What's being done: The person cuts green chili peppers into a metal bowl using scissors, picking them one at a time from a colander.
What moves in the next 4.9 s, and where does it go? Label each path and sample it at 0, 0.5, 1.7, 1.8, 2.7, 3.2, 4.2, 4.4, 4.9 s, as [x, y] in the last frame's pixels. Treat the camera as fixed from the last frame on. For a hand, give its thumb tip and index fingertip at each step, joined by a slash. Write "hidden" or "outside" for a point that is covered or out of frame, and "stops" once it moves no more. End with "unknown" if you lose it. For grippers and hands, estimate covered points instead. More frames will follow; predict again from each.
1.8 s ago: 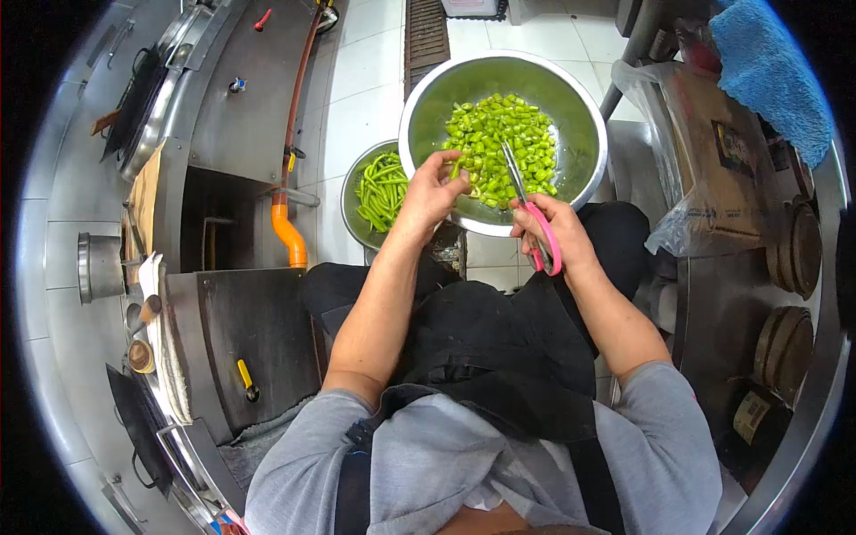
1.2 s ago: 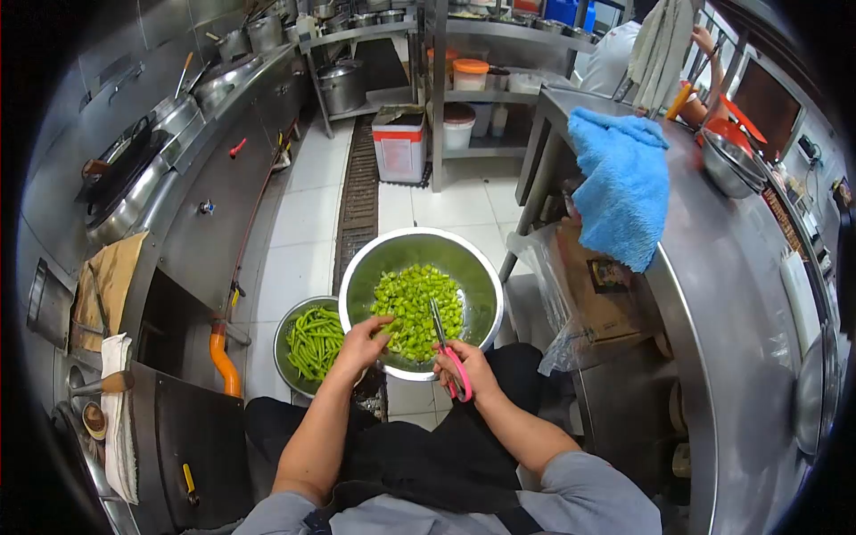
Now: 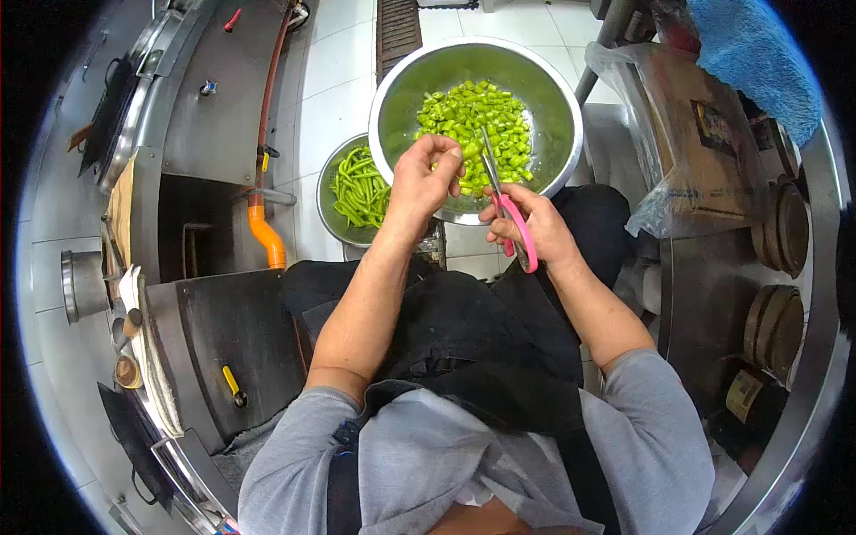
pink-handled scissors: [500, 197] [504, 197] [491, 201] [493, 197] [494, 198] [497, 197] [538, 179] [578, 152] [584, 133]
green chili pepper: [452, 156] [462, 161] [450, 155] [463, 163] [459, 154] [470, 157] hidden hidden hidden
left hand: [457, 153]/[456, 153] [462, 171]/[462, 162] [445, 163]/[441, 149] [458, 172]/[452, 161] [455, 161]/[445, 155] [466, 166]/[459, 160] [295, 168]/[289, 161] [313, 175]/[308, 173] [347, 167]/[336, 163]
right hand: [488, 224]/[485, 194] [489, 212]/[489, 201] [478, 223]/[477, 201] [482, 220]/[481, 200] [482, 223]/[480, 201] [486, 216]/[484, 200] [535, 169]/[531, 155] [569, 157]/[573, 143] [581, 132]/[582, 125]

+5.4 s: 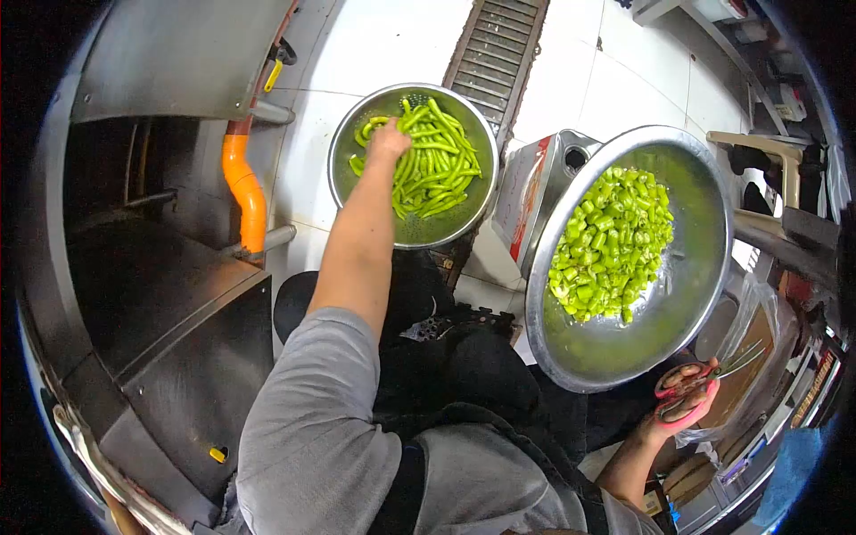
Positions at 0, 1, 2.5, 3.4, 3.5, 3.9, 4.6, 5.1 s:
pink-handled scissors: [709, 377] [694, 407] [708, 381] [577, 444] [585, 448] [585, 426] [573, 430] [580, 423]
yellowish green chili pepper: hidden hidden hidden [597, 420] [599, 437] [588, 405] [587, 394] [590, 379]
left hand: [405, 136]/[392, 117] [394, 222]/[383, 204] [383, 163]/[378, 160] [566, 435]/[574, 414] [577, 448]/[584, 428] [576, 415]/[577, 396] [579, 408]/[581, 385] [585, 390]/[586, 370]
right hand: [707, 392]/[713, 356] [687, 413]/[699, 387] [711, 391]/[710, 361] [549, 465]/[570, 429] [558, 467]/[578, 431] [565, 440]/[573, 412] [554, 445]/[562, 414] [561, 438]/[570, 409]

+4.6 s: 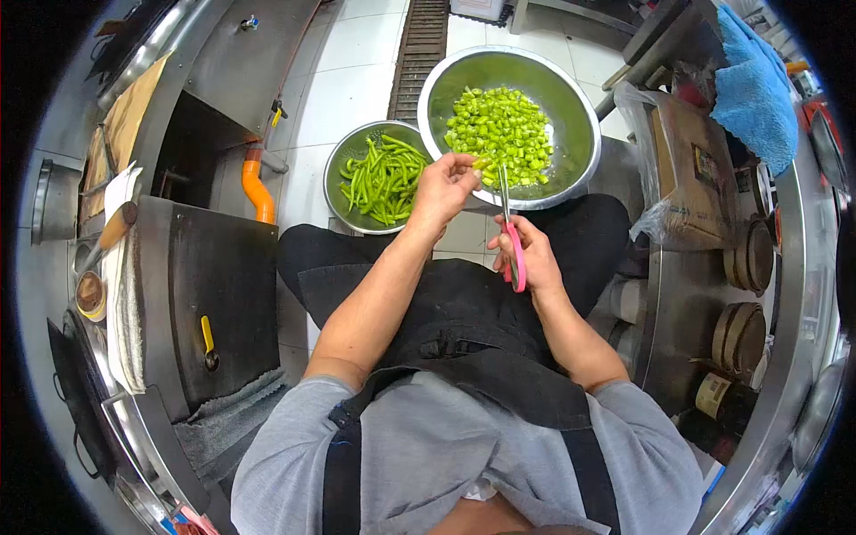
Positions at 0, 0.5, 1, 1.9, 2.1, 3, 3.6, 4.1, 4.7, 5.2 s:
pink-handled scissors: [510, 225] [509, 213] [595, 185] [606, 181] [595, 176] [600, 214] [604, 207] [586, 183] [584, 174] [571, 198]
left hand: [480, 173]/[475, 163] [490, 178]/[484, 167] [375, 141]/[374, 139] [365, 156]/[364, 160] [357, 154]/[362, 157] unknown
right hand: [496, 237]/[495, 219] [496, 224]/[498, 212] [583, 193]/[589, 177] [614, 178]/[595, 174] [573, 185]/[587, 167] [592, 211]/[606, 199] [591, 212]/[593, 199] [576, 187]/[582, 175] [574, 178]/[584, 171] [557, 206]/[559, 184]

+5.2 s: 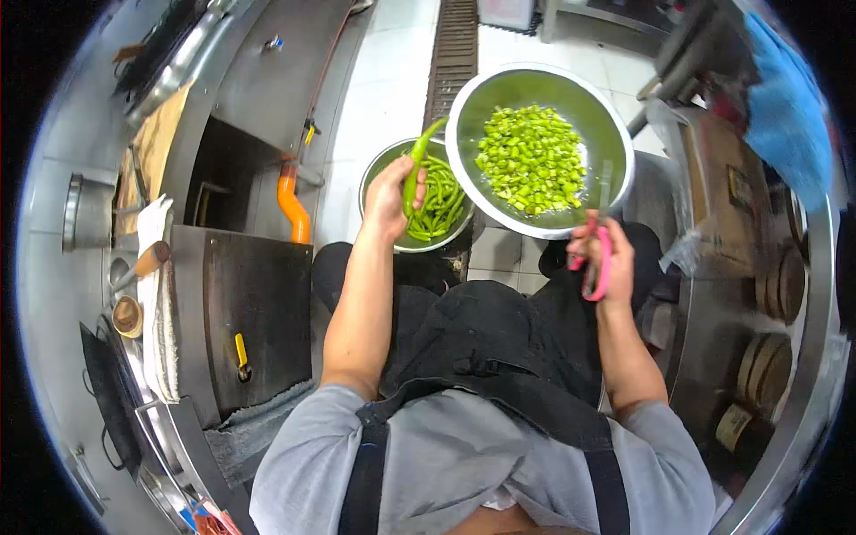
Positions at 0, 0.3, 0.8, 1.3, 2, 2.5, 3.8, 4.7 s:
pink-handled scissors: [599, 231] [563, 246] [558, 239] [554, 242] [546, 244] [540, 259] [547, 261] [534, 267]
long green chili pepper: [416, 160] [523, 205] [510, 217] [518, 222] [519, 220] [515, 213] [499, 202] [513, 220]
left hand: [411, 164]/[424, 160] [516, 212]/[520, 205] [501, 234]/[502, 225] [507, 232]/[510, 224] [510, 232]/[512, 223] [506, 222]/[507, 213] [493, 216]/[491, 205] [507, 224]/[504, 211]
right hand: [584, 240]/[587, 215] [549, 257]/[550, 234] [546, 248]/[545, 243] [539, 252]/[540, 235] [533, 255]/[533, 239] [530, 273]/[530, 255] [532, 273]/[534, 260] [521, 279]/[524, 256]

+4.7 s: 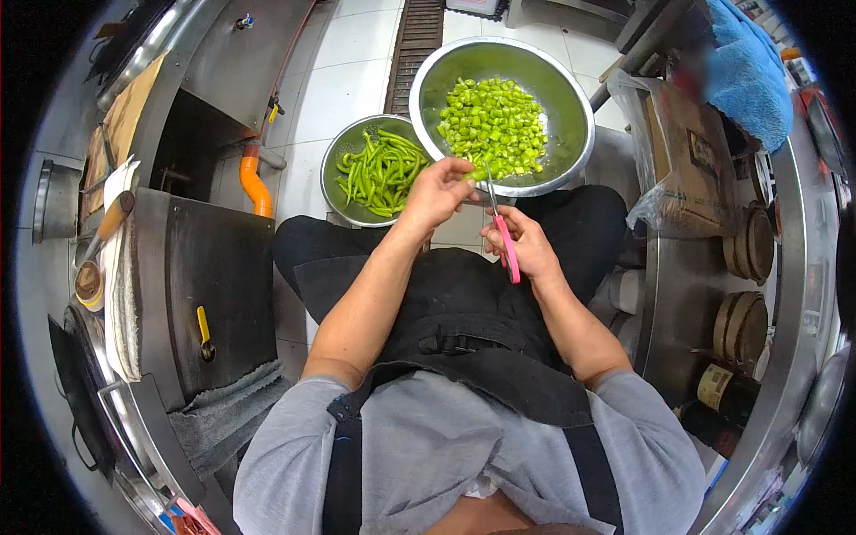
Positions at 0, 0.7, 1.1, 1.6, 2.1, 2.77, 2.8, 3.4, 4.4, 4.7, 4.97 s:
pink-handled scissors: [499, 221] [505, 213] [500, 212] [517, 197] [598, 173] [588, 150] [588, 150] [596, 170] [540, 187] [543, 184] [546, 181]
curved green chili pepper: hidden hidden hidden hidden hidden hidden hidden [315, 112] [491, 124] [518, 146] [521, 154]
left hand: [470, 177]/[467, 167] [468, 168]/[463, 161] [484, 180]/[479, 171] [483, 153]/[476, 143] [355, 115]/[351, 106] [386, 184]/[382, 188] [383, 179]/[379, 183] [287, 110]/[291, 110] [473, 139]/[479, 149] [505, 160]/[510, 171] [511, 166]/[512, 177]
right hand: [487, 233]/[488, 212] [494, 224]/[495, 215] [487, 225]/[487, 207] [503, 203]/[506, 197] [582, 182]/[588, 161] [579, 152]/[588, 148] [579, 153]/[588, 148] [584, 175]/[590, 159] [530, 201]/[533, 178] [529, 197]/[529, 178] [536, 191]/[534, 179]

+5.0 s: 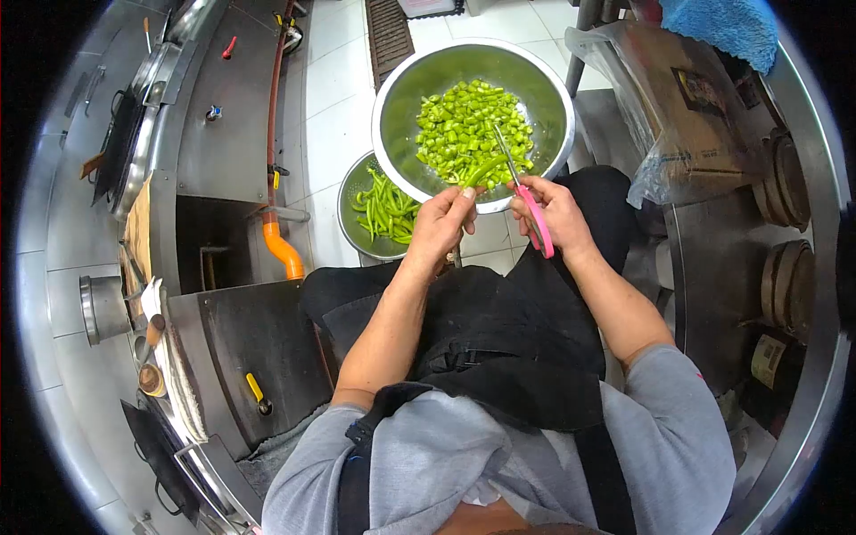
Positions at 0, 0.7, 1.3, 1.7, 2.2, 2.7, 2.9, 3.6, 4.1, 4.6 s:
pink-handled scissors: [520, 189] [514, 196] [512, 197] [505, 204] [512, 195] [510, 200] [510, 198] [509, 199] [506, 205] [515, 192]
curved green chili pepper: [481, 171] [473, 176] [480, 175] [465, 164] [470, 173] [480, 177] [467, 168] [471, 170] [479, 175] hidden
left hand: [471, 190]/[482, 196] [469, 187]/[479, 192] [477, 184]/[486, 191] [457, 171]/[469, 176] [468, 187]/[464, 187] [481, 189]/[476, 185] [468, 183]/[463, 176] [469, 182]/[466, 174] [479, 181]/[474, 175] [442, 158]/[435, 144]
right hand: [510, 205]/[509, 189] [506, 215]/[506, 197] [502, 217]/[504, 195] [496, 225]/[498, 201] [500, 214]/[505, 196] [499, 220]/[501, 198] [500, 218]/[503, 199] [499, 218]/[501, 199] [495, 225]/[497, 201] [503, 210]/[507, 193]

